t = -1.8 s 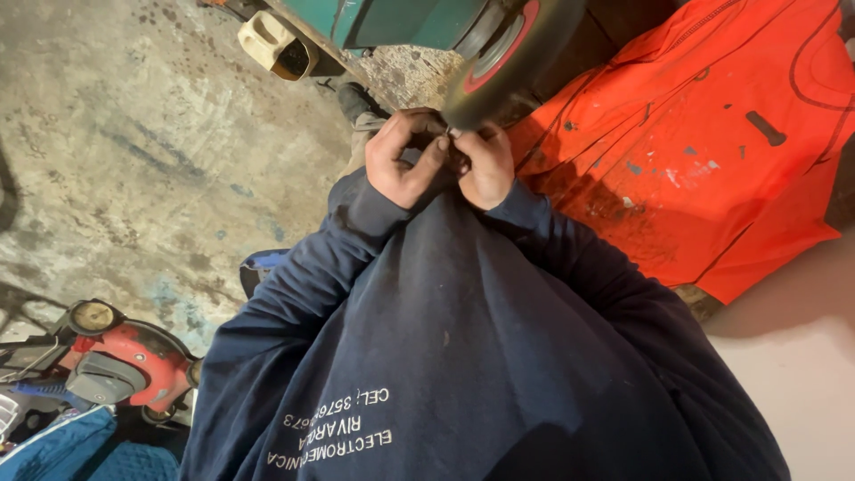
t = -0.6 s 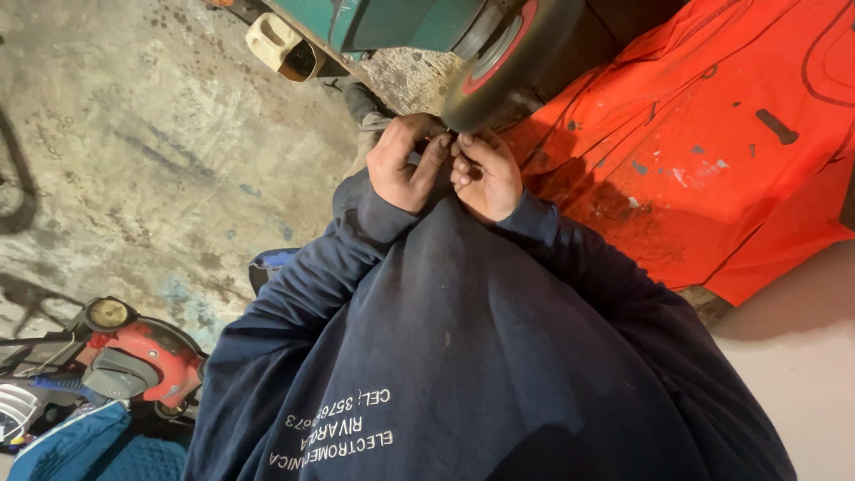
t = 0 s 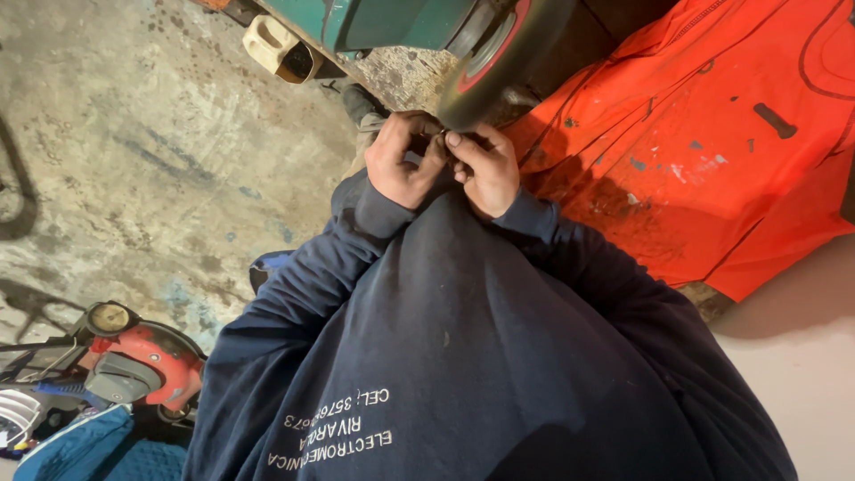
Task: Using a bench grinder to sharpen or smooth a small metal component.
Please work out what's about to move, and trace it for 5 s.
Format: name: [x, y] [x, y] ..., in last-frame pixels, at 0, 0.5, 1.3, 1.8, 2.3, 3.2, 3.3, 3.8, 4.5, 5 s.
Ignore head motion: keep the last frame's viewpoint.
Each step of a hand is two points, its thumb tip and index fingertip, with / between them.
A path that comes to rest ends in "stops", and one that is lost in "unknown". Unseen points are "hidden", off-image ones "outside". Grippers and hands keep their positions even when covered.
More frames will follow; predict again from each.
flat dark metal bar: [774, 120] [774, 120] [774, 120] [774, 120] [766, 115] [748, 103] [693, 133] [547, 172] [696, 139] [710, 140]
small metal screw: [444, 132] [444, 134] [484, 116] hidden hidden hidden hidden hidden hidden hidden
small metal screw: [732, 99] [732, 99] [732, 99] [732, 99] [732, 99] [732, 99] [732, 99] [732, 99] [732, 99] [726, 81]
left hand: [439, 138]/[433, 127] [439, 138]/[428, 130] [454, 152]/[444, 151] [465, 159]/[448, 172] [463, 169]/[464, 162] [493, 179]/[473, 184] [494, 173]/[472, 177] [472, 166]/[472, 166] [465, 172]/[458, 165] [479, 172]/[472, 163]
right hand: [457, 137]/[454, 133] [459, 138]/[456, 133] [486, 124]/[481, 122] unknown

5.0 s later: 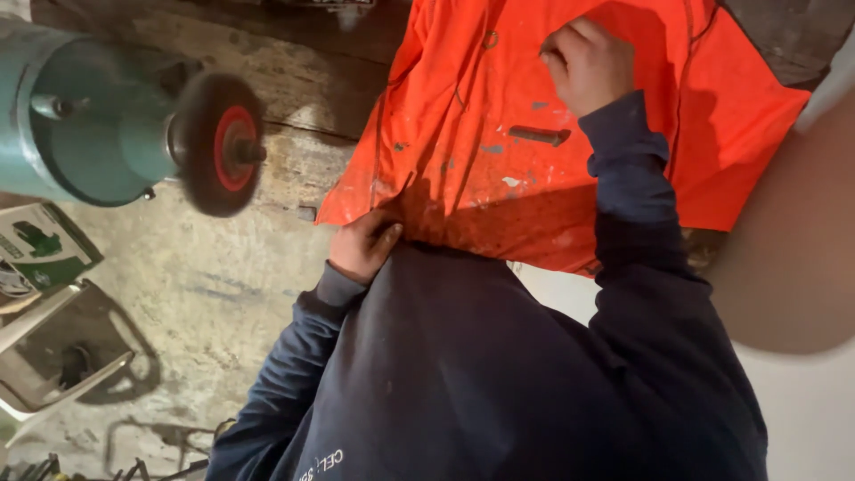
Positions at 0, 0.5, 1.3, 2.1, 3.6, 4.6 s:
small metal screw: [542, 55] [369, 230] [314, 224] [312, 218] [291, 244] [304, 231]
left hand: [398, 228]/[393, 222] [383, 229]/[381, 217] [343, 224]/[335, 205] [344, 216]/[323, 197] [333, 241]/[327, 230] [335, 226]/[333, 219]
right hand: [546, 55]/[549, 54] [398, 217]/[388, 205] [368, 205]/[365, 210] [364, 205]/[368, 203] [364, 224]/[373, 213] [371, 206]/[369, 206]

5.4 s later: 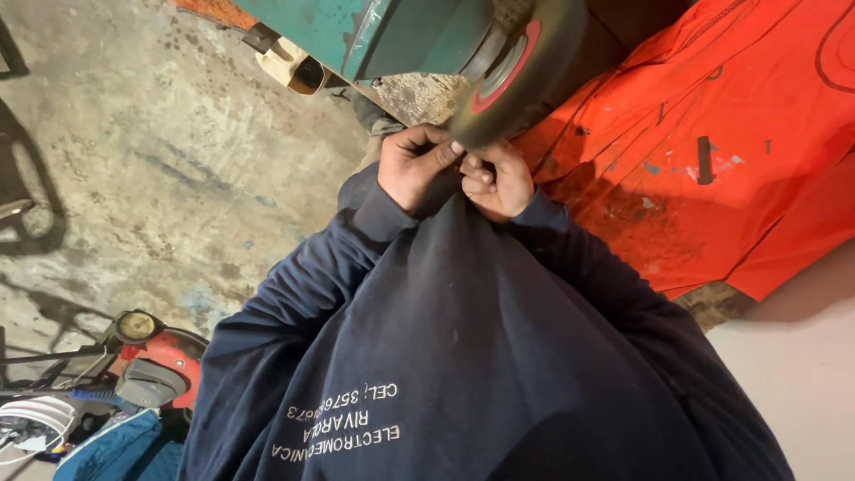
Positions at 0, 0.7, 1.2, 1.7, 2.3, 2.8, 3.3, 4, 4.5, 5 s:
left hand: [455, 146]/[458, 145] [457, 155]/[457, 149] [447, 162]/[446, 157] [454, 146]/[451, 144] stops
right hand: [480, 146]/[475, 147] [483, 153]/[480, 151] [470, 161]/[469, 157] [483, 146]/[476, 152] [478, 146]/[471, 159] [477, 141]/[467, 143] stops

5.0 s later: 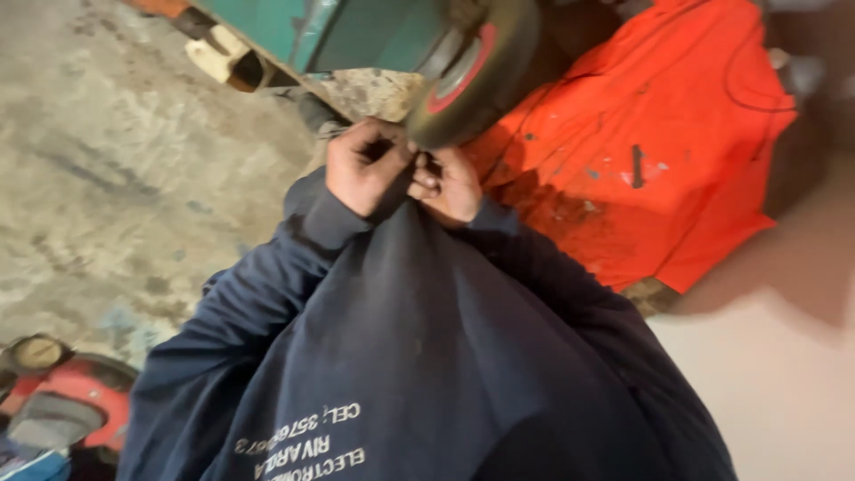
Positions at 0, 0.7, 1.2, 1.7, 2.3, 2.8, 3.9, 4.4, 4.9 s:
small metal screw: [418, 148] [424, 156] [424, 156] [422, 152] [593, 42] hidden hidden hidden hidden
thin metal washer: [640, 87] [640, 87] [640, 87] [640, 87] hidden hidden [622, 58] outside hidden
left hand: [408, 144]/[408, 147] [411, 158]/[409, 154] [412, 158]/[409, 154] [415, 156]/[417, 152] [429, 190]/[413, 197] [424, 189]/[407, 207] [467, 207]/[467, 200] [456, 196]/[455, 190] [458, 194]/[455, 190]
right hand: [434, 140]/[424, 152] [433, 157]/[430, 155] [432, 159]/[431, 154] [445, 144]/[436, 155] [593, 45]/[592, 45] outside/[700, 7] [623, 63]/[641, 58] outside unknown

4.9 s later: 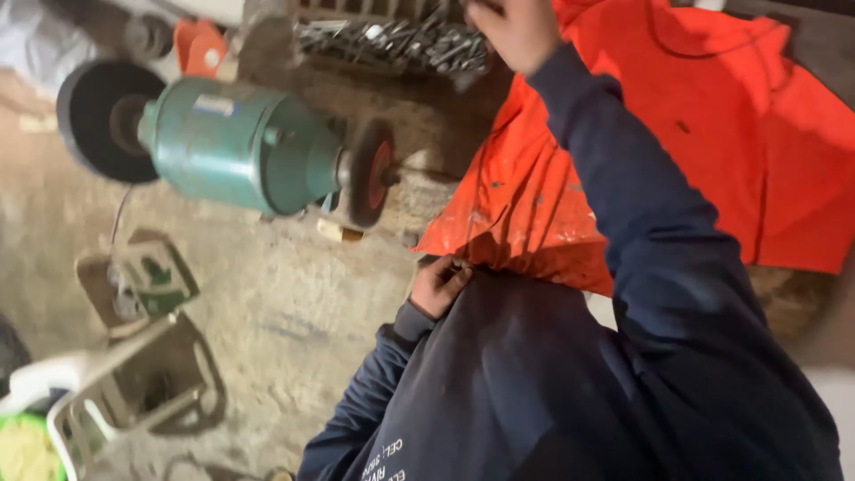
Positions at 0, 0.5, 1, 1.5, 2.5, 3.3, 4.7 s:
small metal screw: [683, 127] [683, 127] [664, 122] [420, 254] [404, 238] [408, 238] [409, 262]
left hand: [467, 271]/[467, 268] [484, 270]/[473, 282] [476, 265]/[470, 271] [427, 261]/[426, 246] [419, 248]/[419, 227] [412, 254]/[407, 235] [403, 275]/[397, 256]

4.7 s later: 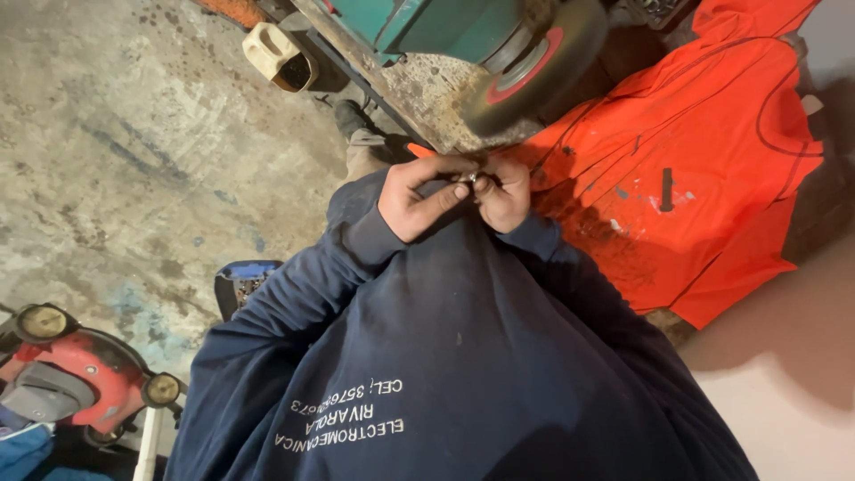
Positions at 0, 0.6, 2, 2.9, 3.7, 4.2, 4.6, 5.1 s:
small metal screw: [472, 178] [475, 172] [466, 159] [467, 156] [458, 150] [472, 152] [469, 151] [464, 150]
left hand: [462, 188]/[467, 164] [459, 194]/[472, 163] [459, 155]/[457, 164] [454, 153]/[457, 151] [449, 148]/[453, 152] [459, 146]/[466, 154] [457, 144]/[464, 158] [452, 147]/[454, 146]
right hand: [482, 179]/[470, 179] [476, 179]/[476, 173] [485, 153]/[474, 160] [482, 159]/[474, 162] [478, 150]/[472, 156] [488, 148]/[483, 159] [486, 147]/[481, 159] [479, 156]/[472, 160]

